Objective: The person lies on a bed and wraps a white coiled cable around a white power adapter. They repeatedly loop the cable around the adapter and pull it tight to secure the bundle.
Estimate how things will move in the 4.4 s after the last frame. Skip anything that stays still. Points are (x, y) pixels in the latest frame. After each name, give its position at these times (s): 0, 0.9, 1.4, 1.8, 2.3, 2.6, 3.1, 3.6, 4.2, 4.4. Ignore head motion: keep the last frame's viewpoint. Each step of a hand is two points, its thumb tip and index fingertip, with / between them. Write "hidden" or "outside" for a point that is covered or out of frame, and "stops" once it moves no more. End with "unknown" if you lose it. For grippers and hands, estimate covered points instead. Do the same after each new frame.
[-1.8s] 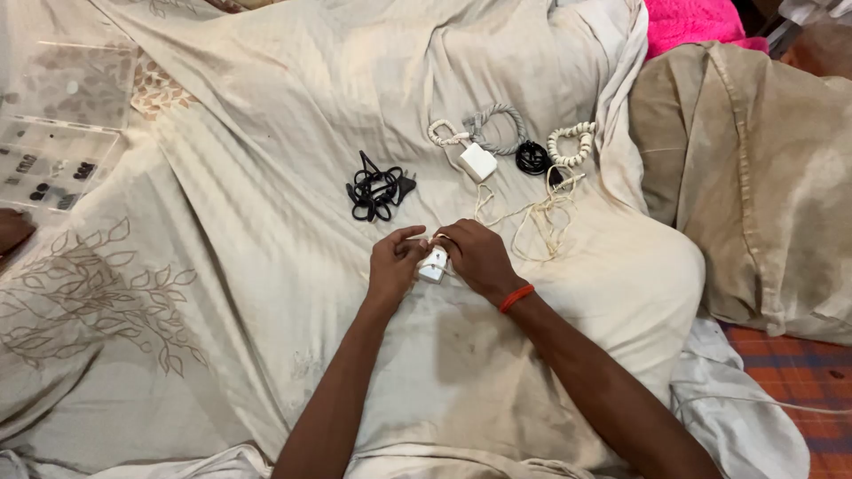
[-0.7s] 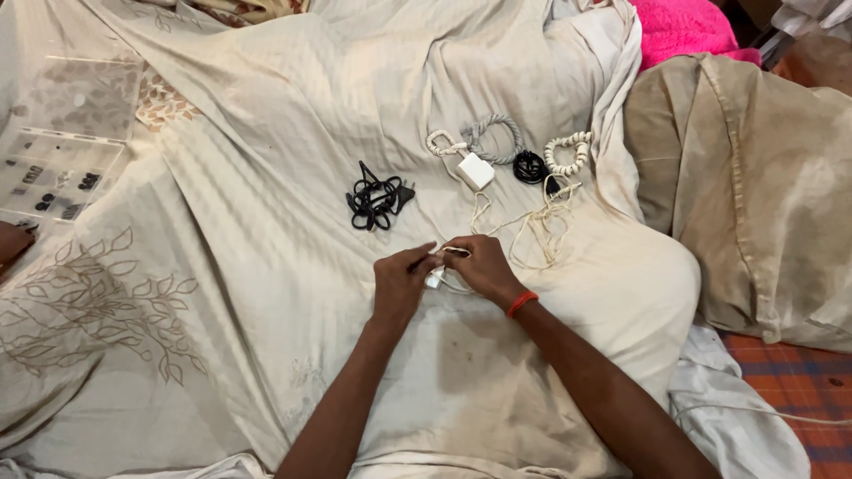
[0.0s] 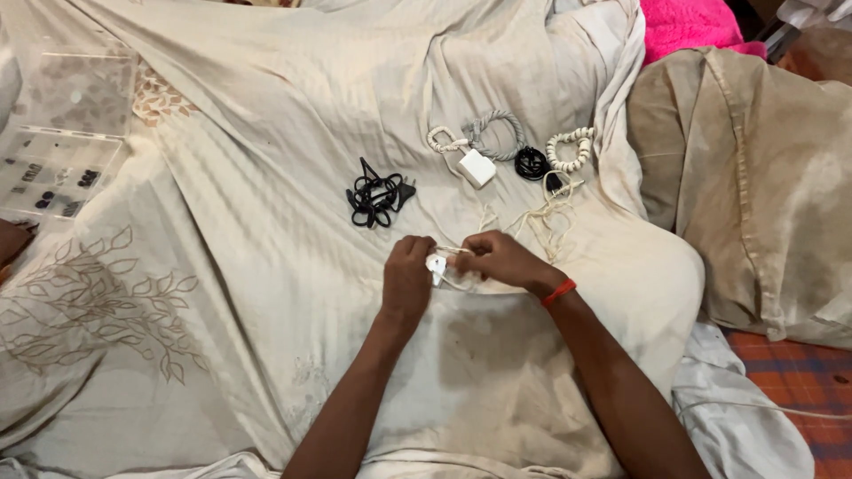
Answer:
white power adapter with cream cable: (437, 267) (422, 269) (420, 271) (426, 273) (421, 280) (415, 285) (424, 281) (433, 278) (421, 283) (423, 283)
left hand: (427, 256)/(433, 243) (386, 238)/(390, 234) (373, 241)/(375, 238) (396, 251)/(400, 252) (394, 253)/(399, 253) (399, 258)/(401, 256) (409, 260)/(412, 262) (423, 277)/(424, 272) (409, 263)/(405, 260) (405, 260)/(406, 259)
right hand: (450, 260)/(460, 271) (481, 266)/(491, 263) (593, 219)/(600, 246) (475, 304)/(473, 281) (436, 304)/(445, 302) (711, 226)/(699, 266) (449, 299)/(441, 285) (454, 279)/(453, 278) (579, 237)/(583, 226) (713, 228)/(747, 220)

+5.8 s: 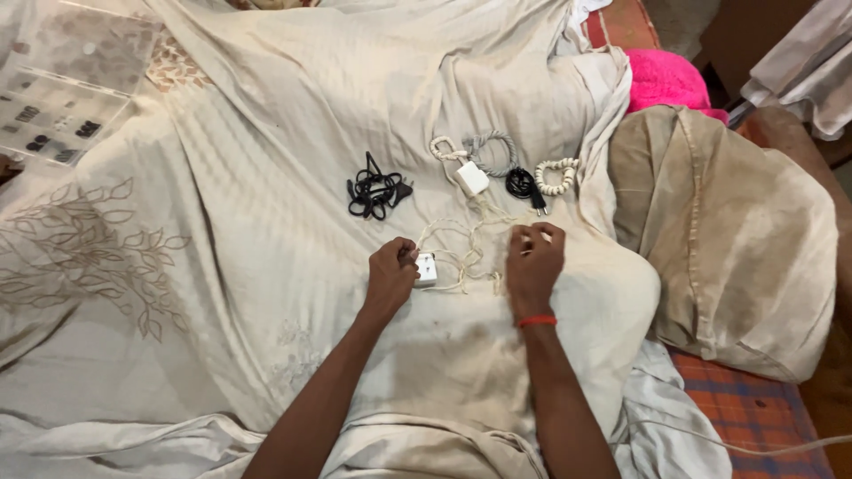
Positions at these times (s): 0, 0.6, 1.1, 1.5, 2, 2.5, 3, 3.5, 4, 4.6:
left hand: (413, 252)/(417, 252) (416, 256)/(419, 257) (419, 258)/(407, 249) (422, 257)/(404, 264) (417, 263)/(407, 272) (425, 264)/(427, 258) (406, 251)/(411, 241) (398, 246)/(401, 237) (403, 239)/(401, 233) (409, 239)/(415, 237)
right hand: (512, 227)/(516, 228) (429, 262)/(420, 237) (423, 260)/(418, 259) (428, 260)/(420, 252) (435, 261)/(440, 278) (432, 259)/(438, 278) (420, 264)/(419, 272) (446, 263)/(441, 271) (464, 264)/(449, 264) (435, 274)/(441, 248)

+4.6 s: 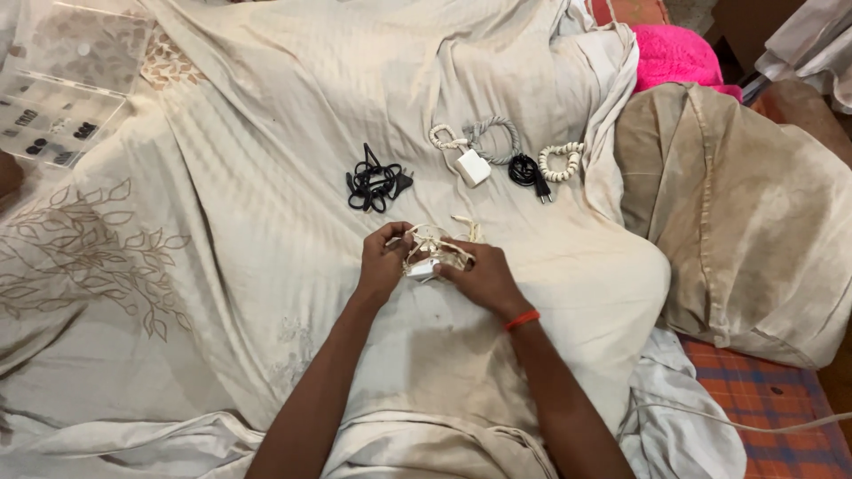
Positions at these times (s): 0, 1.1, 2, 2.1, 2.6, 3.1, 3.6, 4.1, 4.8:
left hand: (410, 234)/(416, 232) (395, 234)/(399, 232) (390, 228)/(395, 228) (390, 228)/(396, 228) (383, 230)/(388, 229) (398, 237)/(401, 236) (412, 246)/(416, 243) (414, 253)/(419, 246) (422, 253)/(426, 243)
right hand: (436, 269)/(442, 242) (551, 245)/(562, 232) (446, 278)/(465, 259) (445, 271)/(460, 267) (710, 257)/(695, 245) (497, 245)/(525, 215) (437, 256)/(441, 243) (431, 262)/(425, 256) (438, 240)/(441, 238)

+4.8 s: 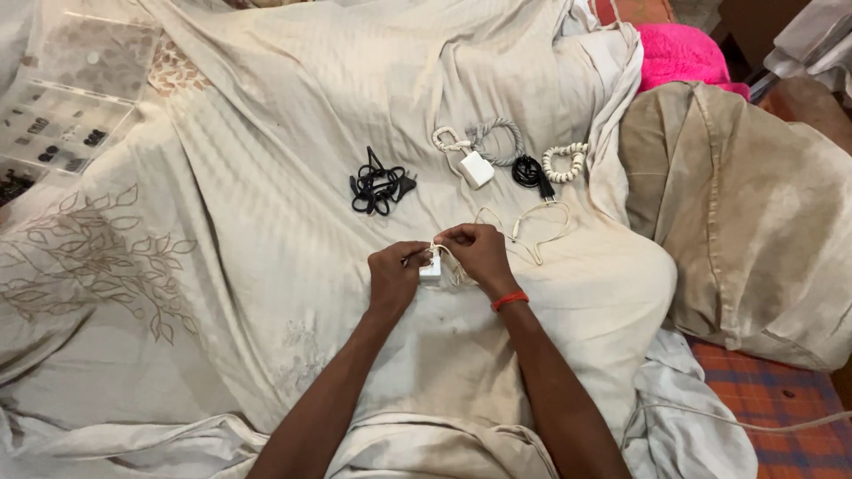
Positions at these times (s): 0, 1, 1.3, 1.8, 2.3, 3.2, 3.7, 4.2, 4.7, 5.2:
white power adapter with cream cable: (430, 266) (432, 266) (421, 262) (420, 261) (418, 265) (415, 265) (425, 256) (422, 260) (421, 261) (407, 264)
left hand: (422, 253)/(426, 243) (428, 248)/(431, 241) (417, 242)/(420, 238) (409, 241)/(413, 241) (399, 238)/(403, 234) (384, 230)/(389, 227) (384, 230)/(387, 228) (372, 229)/(375, 227) stops
right hand: (439, 240)/(441, 238) (438, 245)/(441, 242) (425, 268)/(423, 256) (417, 270)/(429, 274) (452, 259)/(466, 283) (456, 299)/(453, 269) (522, 221)/(520, 222) (651, 241)/(652, 245) (774, 245)/(788, 237) (779, 165)/(774, 152)

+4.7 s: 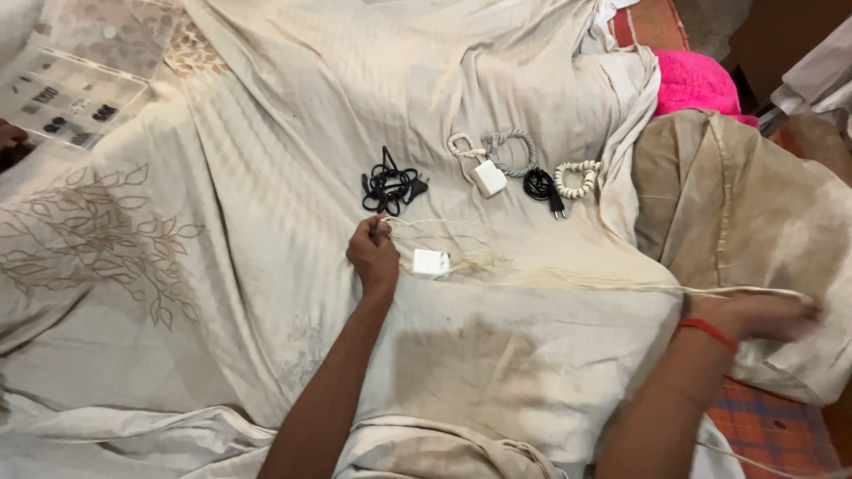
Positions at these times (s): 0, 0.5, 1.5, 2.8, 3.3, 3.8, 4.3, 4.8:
left hand: (382, 223)/(384, 221) (383, 223)/(385, 221) (422, 242)/(428, 236) (419, 248)/(419, 238) (427, 247)/(426, 241) (421, 242)/(425, 251) (431, 249)/(429, 232) (412, 247)/(416, 239)
right hand: (778, 273)/(793, 267) (792, 196)/(788, 183) (434, 257)/(434, 252) (449, 232)/(443, 240) (447, 234)/(439, 241) (445, 236)/(437, 243) (441, 239)/(437, 248) (431, 267)/(433, 261)

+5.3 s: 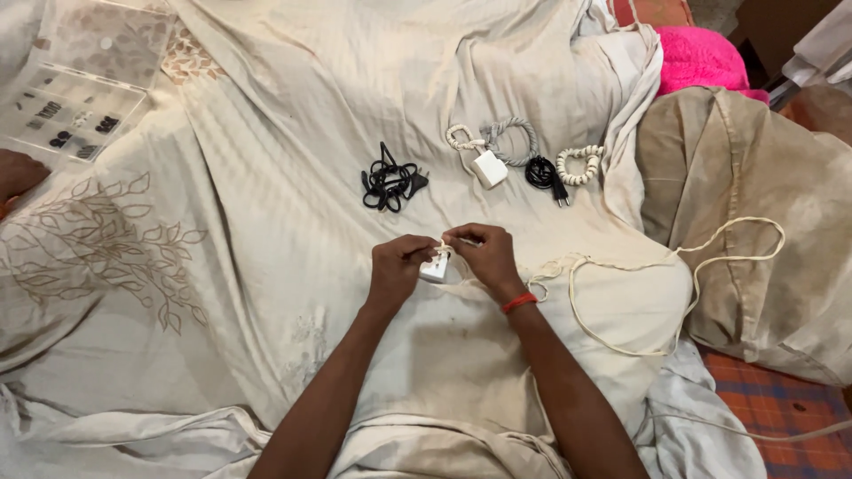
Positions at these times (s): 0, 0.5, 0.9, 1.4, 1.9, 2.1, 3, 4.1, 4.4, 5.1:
left hand: (430, 250)/(434, 241) (426, 243)/(427, 232) (427, 242)/(428, 234) (428, 246)/(430, 239) (429, 247)/(427, 238) (433, 247)/(432, 238) (431, 248)/(430, 245) (422, 239)/(422, 234) (421, 240)/(422, 238) (404, 224)/(407, 226)
right hand: (447, 239)/(448, 234) (438, 253)/(433, 254) (446, 245)/(440, 225) (439, 248)/(439, 241) (440, 245)/(435, 236) (442, 248)/(444, 230) (435, 253)/(432, 247) (439, 263)/(443, 252) (429, 269)/(435, 258) (486, 242)/(473, 267)

